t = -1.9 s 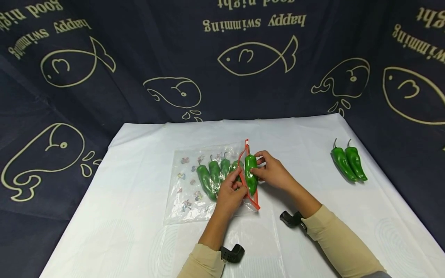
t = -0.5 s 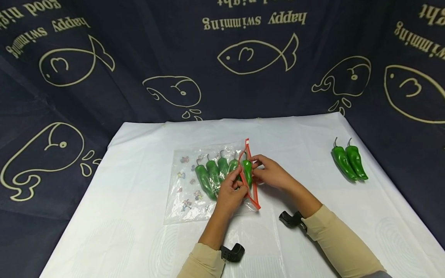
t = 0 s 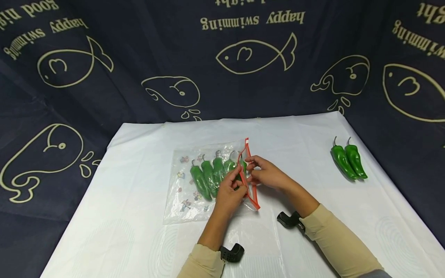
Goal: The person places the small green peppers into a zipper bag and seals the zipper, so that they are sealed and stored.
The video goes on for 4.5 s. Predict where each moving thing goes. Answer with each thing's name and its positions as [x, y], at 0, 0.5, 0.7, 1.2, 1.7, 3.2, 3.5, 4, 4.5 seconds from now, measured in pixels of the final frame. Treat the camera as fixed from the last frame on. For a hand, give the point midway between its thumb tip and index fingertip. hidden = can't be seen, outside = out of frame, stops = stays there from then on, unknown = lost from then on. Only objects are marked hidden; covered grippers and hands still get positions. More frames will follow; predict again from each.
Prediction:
right hand: [249, 169] [246, 169] [247, 168] [259, 160] [284, 149] [339, 149] [340, 150] stops

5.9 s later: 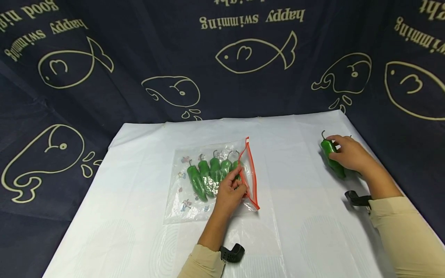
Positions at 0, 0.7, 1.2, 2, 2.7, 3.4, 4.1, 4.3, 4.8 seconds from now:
small green pepper: [332, 157] [312, 157] [301, 158] [277, 159] [261, 160] [250, 170] [250, 175] stops
right hand: [330, 147] [311, 147] [302, 148] [279, 149] [263, 150] [252, 160] [250, 167] stops

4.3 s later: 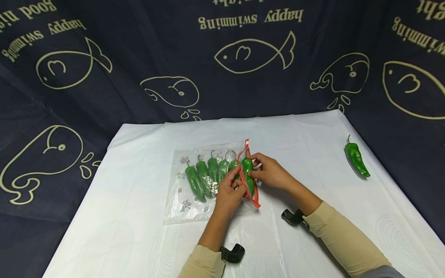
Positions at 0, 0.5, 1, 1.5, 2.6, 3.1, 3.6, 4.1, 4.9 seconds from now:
right hand: [249, 167] [248, 165] [248, 167] [249, 168] [262, 162] [290, 148] [320, 143] [342, 141] [356, 149]

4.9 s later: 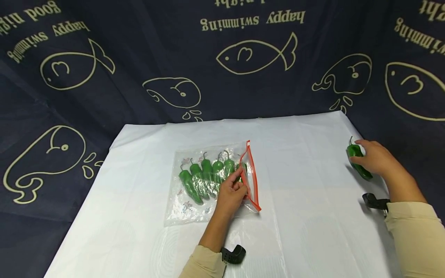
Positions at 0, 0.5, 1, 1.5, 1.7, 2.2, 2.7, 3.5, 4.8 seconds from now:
small green pepper: [357, 160] [356, 159] [357, 159] [354, 155] [351, 155] [345, 158] [334, 157] [309, 158] [267, 163]
right hand: [358, 151] [358, 152] [358, 152] [356, 147] [353, 146] [344, 148] [333, 147] [309, 148] [268, 154]

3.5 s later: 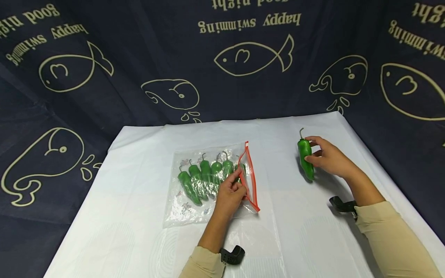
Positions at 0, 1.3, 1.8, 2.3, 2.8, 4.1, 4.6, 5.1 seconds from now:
small green pepper: [306, 158] [265, 164] [255, 164] [251, 172] [250, 178] [240, 176] [238, 175] [242, 179]
right hand: [307, 149] [266, 155] [256, 155] [252, 163] [249, 169] [249, 168] [250, 167] [254, 152]

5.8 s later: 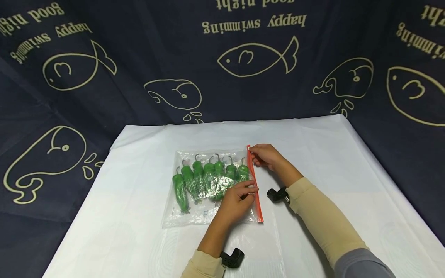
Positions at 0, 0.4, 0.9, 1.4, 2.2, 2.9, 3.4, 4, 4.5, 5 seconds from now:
left hand: [256, 193] [256, 191] [247, 158] [244, 142] [247, 147] [247, 147] [247, 146] stops
right hand: [250, 152] [251, 152] [250, 151] [250, 151] [248, 151] [249, 152] [249, 153] [249, 152] [248, 156] [251, 161]

